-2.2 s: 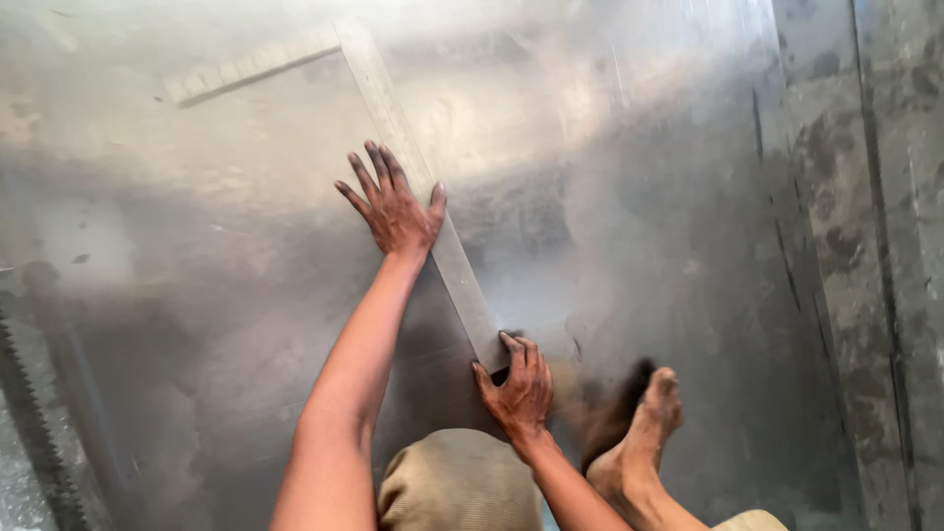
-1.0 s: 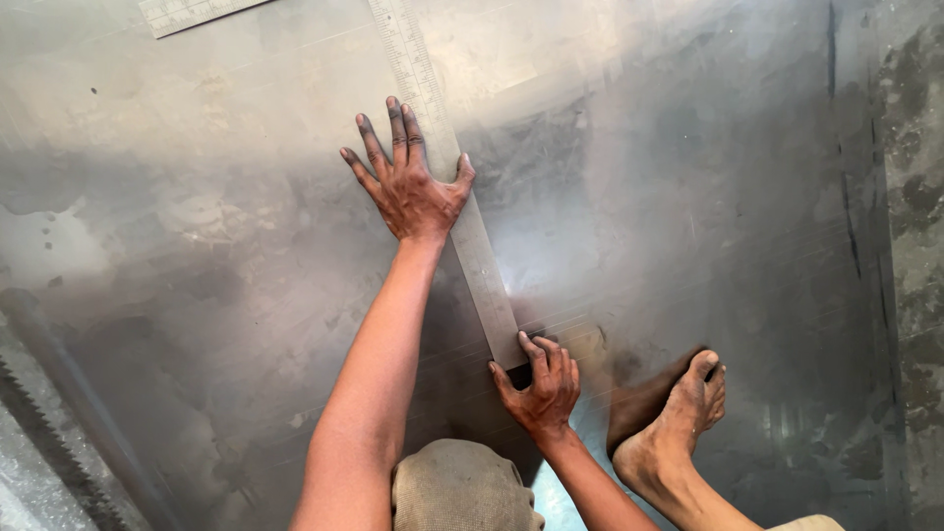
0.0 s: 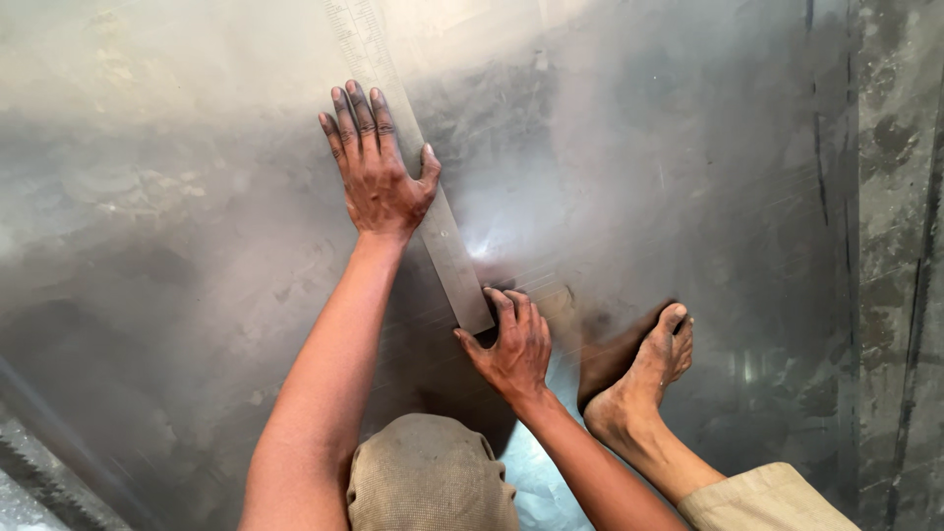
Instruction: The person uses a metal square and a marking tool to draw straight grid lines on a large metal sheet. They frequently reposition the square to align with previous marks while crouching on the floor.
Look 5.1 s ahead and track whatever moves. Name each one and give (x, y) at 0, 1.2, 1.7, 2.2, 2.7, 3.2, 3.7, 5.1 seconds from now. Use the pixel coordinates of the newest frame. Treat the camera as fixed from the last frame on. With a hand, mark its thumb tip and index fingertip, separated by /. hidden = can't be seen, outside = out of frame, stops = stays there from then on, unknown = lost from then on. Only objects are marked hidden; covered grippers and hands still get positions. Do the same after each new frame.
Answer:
L-shaped steel square: (376, 77) (384, 72) (364, 93) (330, 118) (324, 114) (327, 105) stops
left hand: (424, 147)/(369, 90) (426, 143)/(376, 90) (404, 146)/(345, 92) (360, 150)/(302, 92) (353, 149)/(296, 92) (359, 143)/(307, 87) stops
right hand: (460, 331)/(490, 289) (452, 188)/(436, 149) (483, 314)/(497, 291) (411, 348)/(436, 304) (411, 349)/(433, 304) (414, 347)/(434, 303) (411, 348)/(434, 303) (452, 244)/(444, 227)

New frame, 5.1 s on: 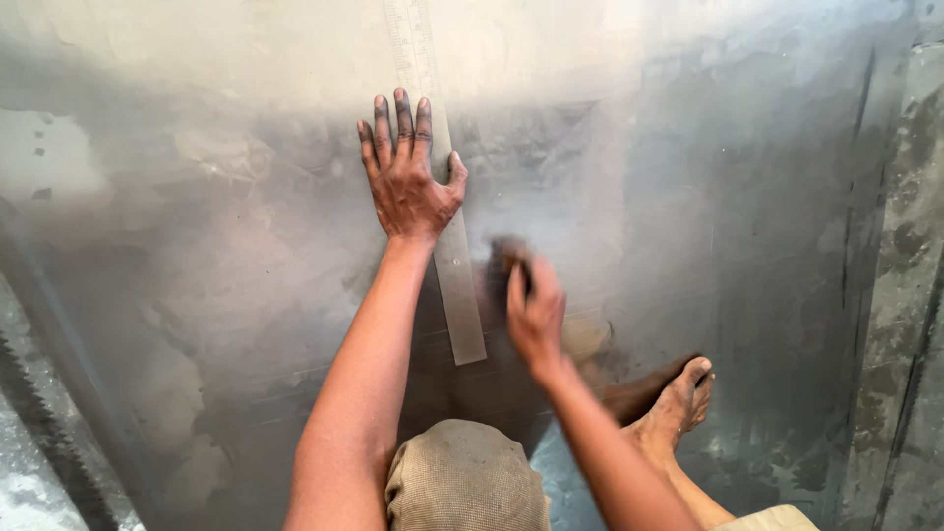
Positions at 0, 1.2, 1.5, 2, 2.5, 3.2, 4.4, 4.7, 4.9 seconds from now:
L-shaped steel square: (437, 118) (424, 91) (444, 78) (440, 47) (439, 40) (439, 53) (671, 305) (667, 297) (689, 295)
small yellow marking tool: hidden hidden hidden hidden hidden hidden hidden (840, 380) (842, 355)
left hand: (450, 157)/(421, 98) (452, 156)/(421, 100) (460, 147)/(449, 78) (412, 77)/(379, 29) (408, 70)/(376, 14) (413, 82)/(380, 32) (513, 339)/(481, 294) (511, 360)/(474, 325) (552, 358)/(513, 317)
right hand: (515, 264)/(511, 248) (450, 58)/(438, 30) outside (552, 48)/outside (555, 32)/outside (475, 29)/(473, 16) (757, 324)/(778, 293) (840, 387)/(856, 374) (871, 381)/(875, 358)

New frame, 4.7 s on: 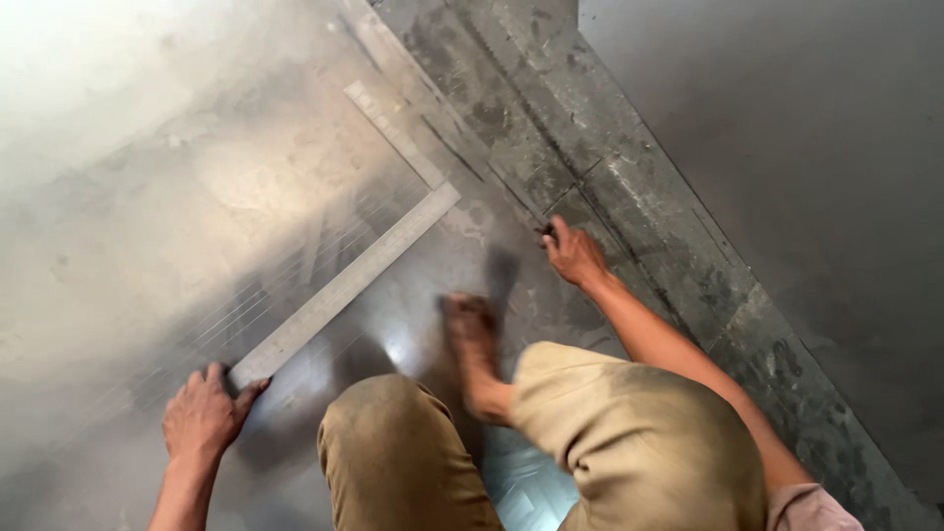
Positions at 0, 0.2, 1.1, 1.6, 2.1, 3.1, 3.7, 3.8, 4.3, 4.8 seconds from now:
L-shaped steel square: (383, 252) (394, 240) (377, 215) (375, 230) (378, 229) (377, 223) stops
small yellow marking tool: (543, 230) (529, 213) (464, 133) (495, 171) (467, 173) (463, 184) (453, 194) (452, 193) (445, 185) (433, 189)
left hand: (265, 381)/(221, 374) (298, 355)/(250, 345) (320, 279)/(280, 272) (319, 289)/(273, 282) (317, 295)/(273, 284) (326, 281)/(281, 266) stops
right hand: (545, 235)/(549, 219) (559, 217)/(553, 201) (464, 144)/(457, 124) (496, 174)/(491, 165) (468, 178)/(463, 166) (465, 195)/(461, 187) (469, 204)/(468, 203) (487, 221)/(482, 225) (443, 191)/(438, 182) (441, 189)/(442, 185)

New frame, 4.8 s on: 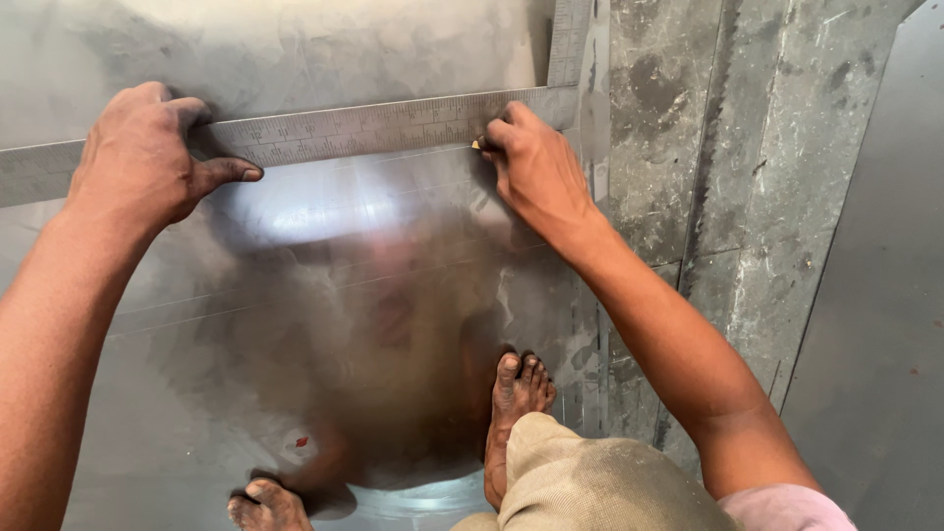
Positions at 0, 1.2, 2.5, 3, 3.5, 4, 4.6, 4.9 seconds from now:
L-shaped steel square: (383, 127) (416, 225) (410, 226) (415, 224) (416, 225) stops
small yellow marking tool: (482, 145) (582, 255) (546, 239) (541, 229) (530, 242) (517, 235) (505, 241) (498, 244)
left hand: (253, 179)/(202, 117) (277, 277)/(227, 244) (266, 280)/(224, 251) (275, 277)/(232, 242) (290, 275)/(251, 235) stops
right hand: (494, 151)/(498, 147) (570, 255)/(576, 239) (545, 245)/(548, 230) (557, 241)/(555, 235) (529, 248)/(529, 233) (523, 243)/(524, 236) (527, 301)/(521, 295) (501, 251)/(500, 237)

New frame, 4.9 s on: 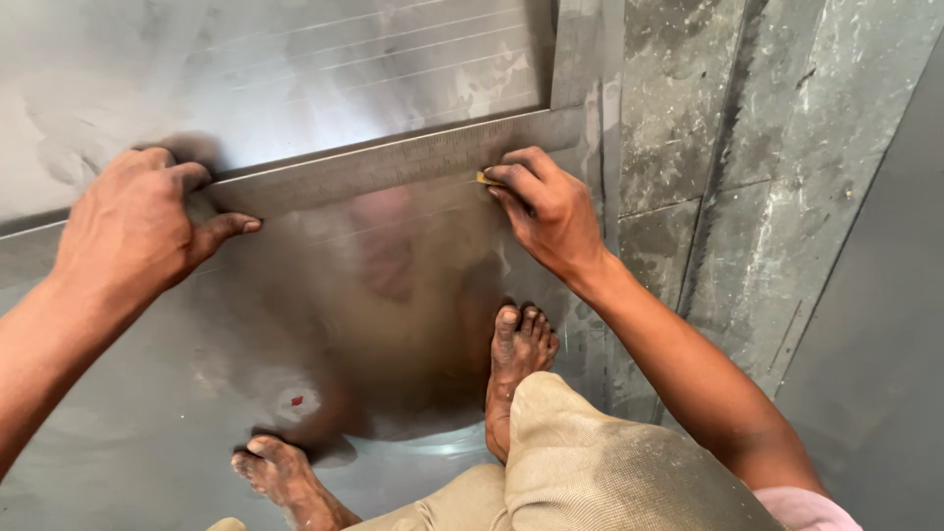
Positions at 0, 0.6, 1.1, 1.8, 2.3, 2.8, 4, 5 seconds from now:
L-shaped steel square: (404, 161) (403, 158) (347, 242) (350, 237) (350, 246) (350, 246) (359, 239) (326, 248)
small yellow marking tool: (490, 180) (481, 171) (565, 194) (559, 63) (551, 36) (567, 57) hidden (540, 159)
left hand: (247, 229)/(199, 179) (248, 230)/(194, 181) (222, 267)/(170, 272) (225, 255)/(174, 286) (224, 268)/(175, 303) (225, 267)/(172, 301) (236, 260)/(187, 293) (203, 270)/(146, 312)
right hand: (493, 188)/(491, 171) (508, 206)/(502, 200) (579, 208)/(567, 187) (565, 95)/(578, 36) (549, 69)/outside (562, 85)/(582, 16) (556, 228)/(549, 182) (544, 177)/(546, 140)

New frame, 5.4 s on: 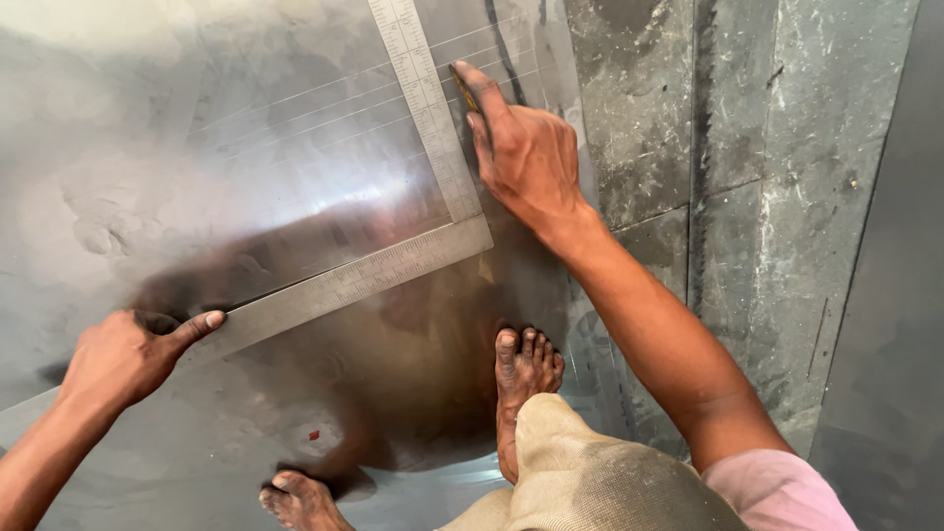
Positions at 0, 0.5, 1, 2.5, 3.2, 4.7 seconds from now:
L-shaped steel square: (332, 289) (337, 291) (340, 290) (314, 296) (310, 297) (279, 177)
small yellow marking tool: (468, 94) hidden hidden hidden (480, 234) (391, 178)
left hand: (219, 320)/(172, 358) (221, 320)/(176, 358) (224, 317)/(178, 359) (194, 329)/(149, 362) (190, 328)/(148, 362) (84, 310)/(43, 261)
right hand: (475, 118)/(464, 61) (515, 255)/(494, 215) (507, 240)/(486, 197) (487, 261)/(464, 223) (484, 260)/(475, 229) (411, 188)/(408, 181)

